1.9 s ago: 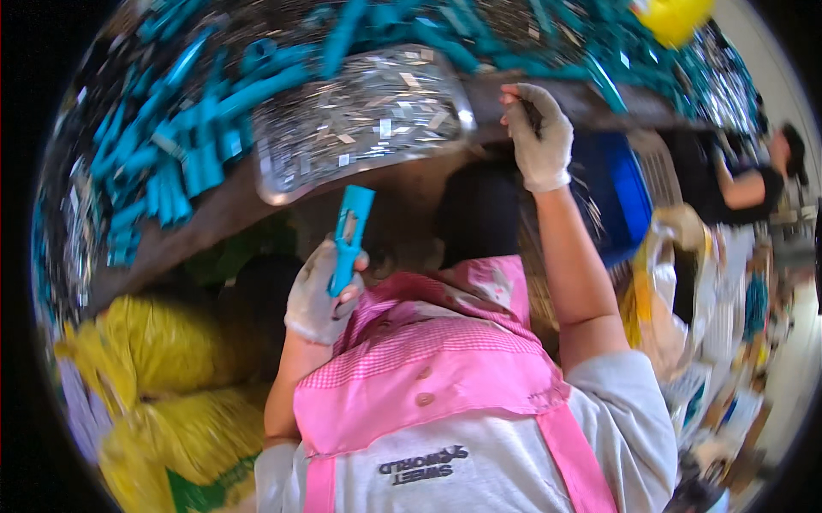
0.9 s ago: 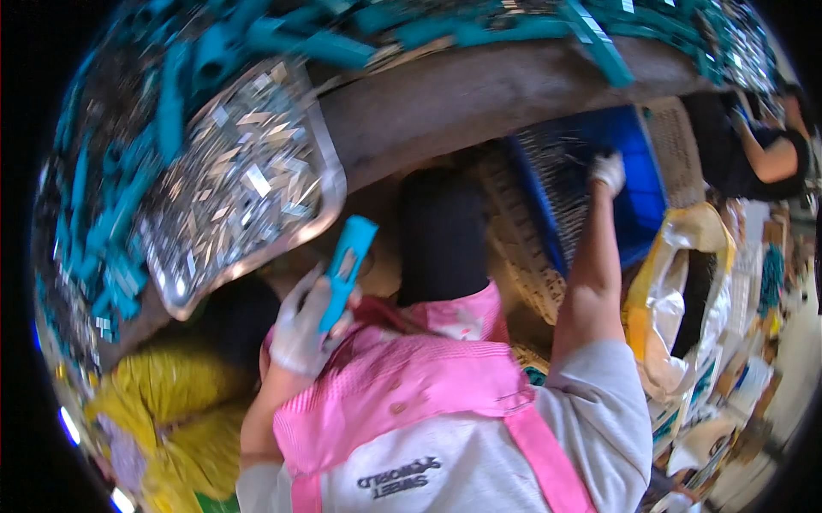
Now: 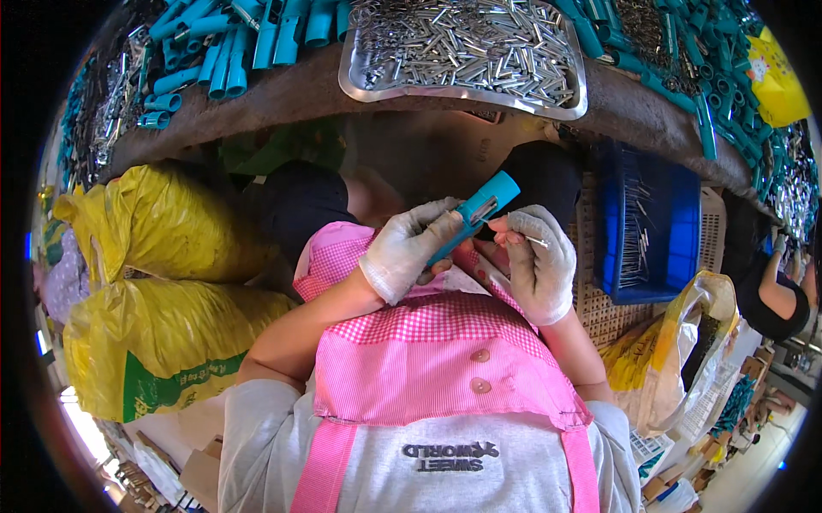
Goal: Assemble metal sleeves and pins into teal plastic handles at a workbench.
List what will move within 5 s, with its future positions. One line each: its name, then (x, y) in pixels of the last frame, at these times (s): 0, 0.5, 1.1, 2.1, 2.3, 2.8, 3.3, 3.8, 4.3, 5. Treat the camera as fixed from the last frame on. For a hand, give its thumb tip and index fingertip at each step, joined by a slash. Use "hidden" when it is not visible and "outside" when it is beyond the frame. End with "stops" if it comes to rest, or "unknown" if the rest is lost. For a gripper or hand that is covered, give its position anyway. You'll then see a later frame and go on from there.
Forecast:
teal plastic handle: (475, 214) (484, 219) (484, 224) (510, 223) (559, 200) (471, 280) (464, 296) stops
metal sleeve: (482, 212) hidden hidden hidden (469, 237) (451, 249) (440, 266) (449, 262) (442, 266) (436, 283)
long thin metal rod: (529, 239) (513, 229) (505, 232) hidden hidden hidden (492, 280) (486, 280) (480, 274) (485, 265)
left hand: (457, 214)/(472, 215) (468, 222)/(481, 227) (466, 225)/(480, 228) (460, 239)/(477, 230) (452, 239)/(470, 225) (434, 245)/(455, 224) (429, 256)/(447, 240) (440, 270)/(452, 255) (430, 261)/(442, 251) (438, 265)/(456, 274)
right hand: (504, 236)/(505, 223) (498, 230)/(500, 221) (489, 229)/(497, 224) (554, 179)/(543, 184) (615, 172)/(596, 176) (500, 285)/(504, 276) (486, 281)/(491, 275) (474, 278)/(482, 272) (464, 271)/(473, 266) (455, 244)/(473, 247)

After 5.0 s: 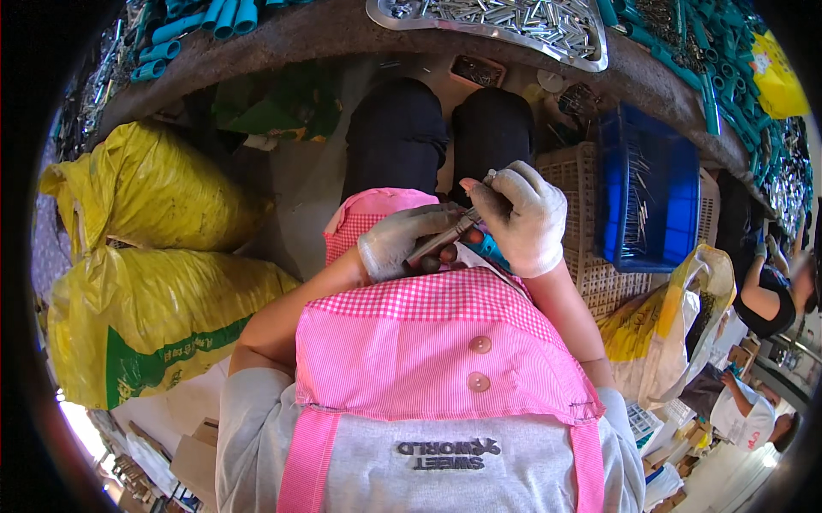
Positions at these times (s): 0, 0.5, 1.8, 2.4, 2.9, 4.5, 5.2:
teal plastic handle: (489, 249) (489, 249) (489, 249) (489, 249) (509, 232) (445, 212) (425, 118)
metal sleeve: (450, 232) (455, 221) (467, 203) (451, 203) (434, 197) (397, 239) (435, 113)
long thin metal rod: (509, 207) (512, 200) (500, 204) hidden hidden (483, 148) hidden
left hand: (454, 212)/(471, 224) (448, 208)/(467, 211) (453, 207)/(463, 199) (435, 205)/(449, 196) (410, 193)/(425, 183) (444, 189)/(455, 209) (398, 122)/(424, 122)
right hand: (475, 187)/(494, 191) (481, 197)/(497, 195) (481, 202)/(490, 197) (544, 180)/(536, 179) (526, 254)/(530, 237) (487, 153)/(476, 170) outside

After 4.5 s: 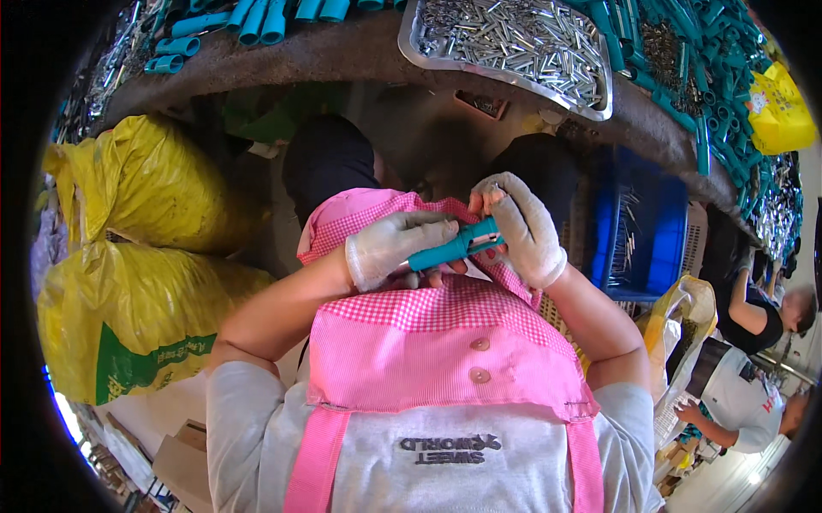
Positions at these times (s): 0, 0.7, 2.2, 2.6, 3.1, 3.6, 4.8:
teal plastic handle: (456, 246) (447, 155) (456, 163) (394, 135) (364, 72) (360, 99) outside
teal plastic handle: hidden outside outside outside outside (323, 57) (354, 79)
metal sleeve: (406, 265) (452, 151) hidden (400, 125) (358, 59) hidden (334, 163)
long thin metal rod: (496, 191) hidden (605, 59) stops
left hand: (455, 224)/(461, 241) (419, 157)/(440, 157) (441, 182)/(451, 159) (370, 144)/(394, 134) (334, 78)/(356, 85) (326, 90)/(349, 98) (325, 99)/(353, 81)
right hand: (498, 194)/(486, 208) (588, 43)/(590, 26) (465, 181)/(456, 144) (491, 95)/(485, 89) outside (356, 92)/(325, 29) (350, 88)/(368, 35)

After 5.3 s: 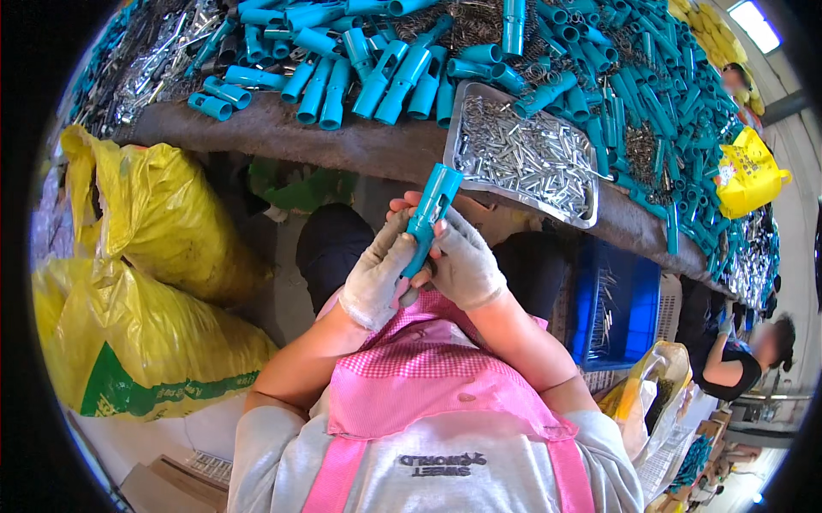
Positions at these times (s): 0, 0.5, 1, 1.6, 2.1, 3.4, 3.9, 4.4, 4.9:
teal plastic handle: (430, 221) (431, 230) (408, 166) (409, 91) (444, 102) (373, 156) (404, 186) (439, 195) (429, 201)
metal sleeve: (397, 281) (418, 307) hidden hidden hidden (376, 231) (397, 263) (423, 277) (415, 277)
left hand: (405, 236)/(420, 209) (426, 283)/(406, 222) (397, 217)/(377, 159) (392, 132)/(375, 96) (434, 124)/(419, 80) (358, 150)/(377, 155) (391, 179)/(411, 189) (417, 189)/(449, 199) (428, 205)/(437, 195)
right hand: (440, 221)/(413, 199) (438, 231)/(420, 211) (404, 196)/(405, 160) (403, 121)/(405, 94) (457, 110)/(462, 92) (506, 172)/(504, 168) (473, 164)/(471, 161) (447, 206)/(450, 195) (441, 215)/(438, 207)

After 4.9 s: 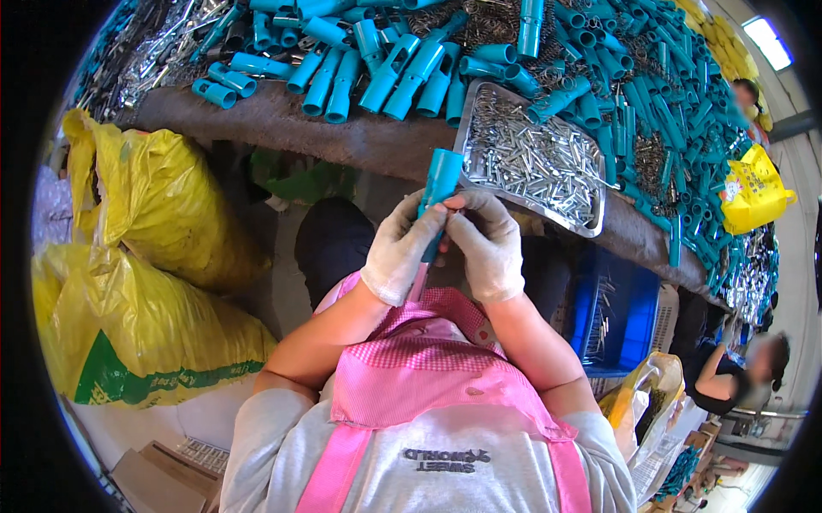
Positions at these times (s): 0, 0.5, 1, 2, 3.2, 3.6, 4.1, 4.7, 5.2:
teal plastic handle: (438, 203) (407, 205) (411, 211) (467, 231) (288, 150) (347, 204) (422, 230) (457, 244) (446, 220)
metal sleeve: (419, 280) (404, 279) (403, 287) (425, 309) (344, 211) hidden hidden hidden hidden
black plastic grip: hidden hidden hidden hidden outside outside (460, 216) (491, 247) (476, 215)
left hand: (437, 207)/(446, 197) (396, 199)/(414, 202) (397, 201)/(422, 206) (451, 216)/(491, 231) (274, 158)/(302, 140) (337, 206)/(364, 206) (437, 257)/(433, 201) (475, 272)/(455, 229) (467, 249)/(444, 210)
right hand: (449, 218)/(446, 210) (477, 166)/(473, 163) (508, 152)/(513, 146) (480, 235)/(485, 231) (354, 198)/(362, 187) outside (472, 248)/(474, 198) (605, 100)/(604, 94) (582, 49)/(591, 49)

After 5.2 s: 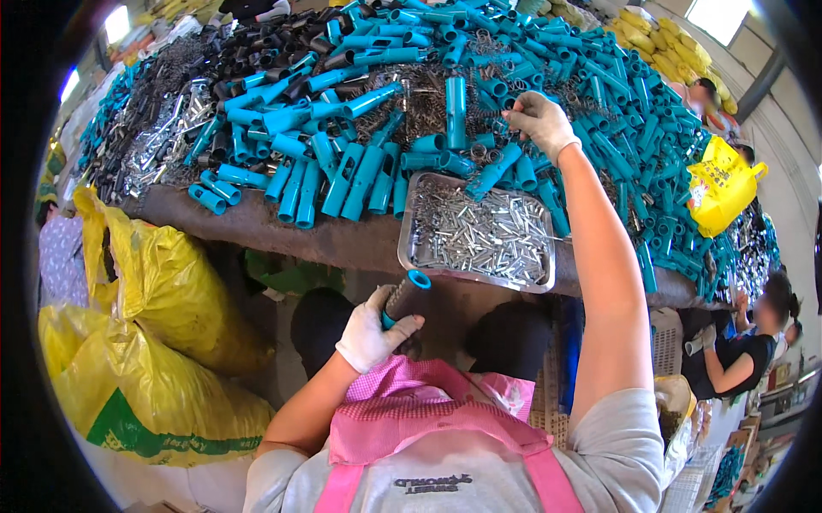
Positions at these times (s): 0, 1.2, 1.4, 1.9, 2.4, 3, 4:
teal plastic handle: (402, 303) (389, 303) (392, 302) (402, 302) (405, 301) (420, 316) (339, 215)
black plastic grip: (406, 298) (398, 305) (401, 304) (409, 305) (410, 305) (431, 320) (350, 194)
metal coil spring: (509, 115) (522, 148) (525, 156) (527, 171) (528, 189) (457, 303) (337, 186)
left hand: (422, 324)/(401, 294) (410, 323)/(394, 298) (411, 323)/(397, 301) (418, 321)/(403, 303) (424, 324)/(407, 298) (432, 342)/(425, 293) (354, 231)/(354, 214)
right hand: (503, 117)/(513, 113) (539, 156)/(536, 147) (540, 168)/(538, 172) (538, 182)/(540, 174) (555, 193)/(545, 191) (480, 308)/(467, 298) (606, 110)/(620, 107)

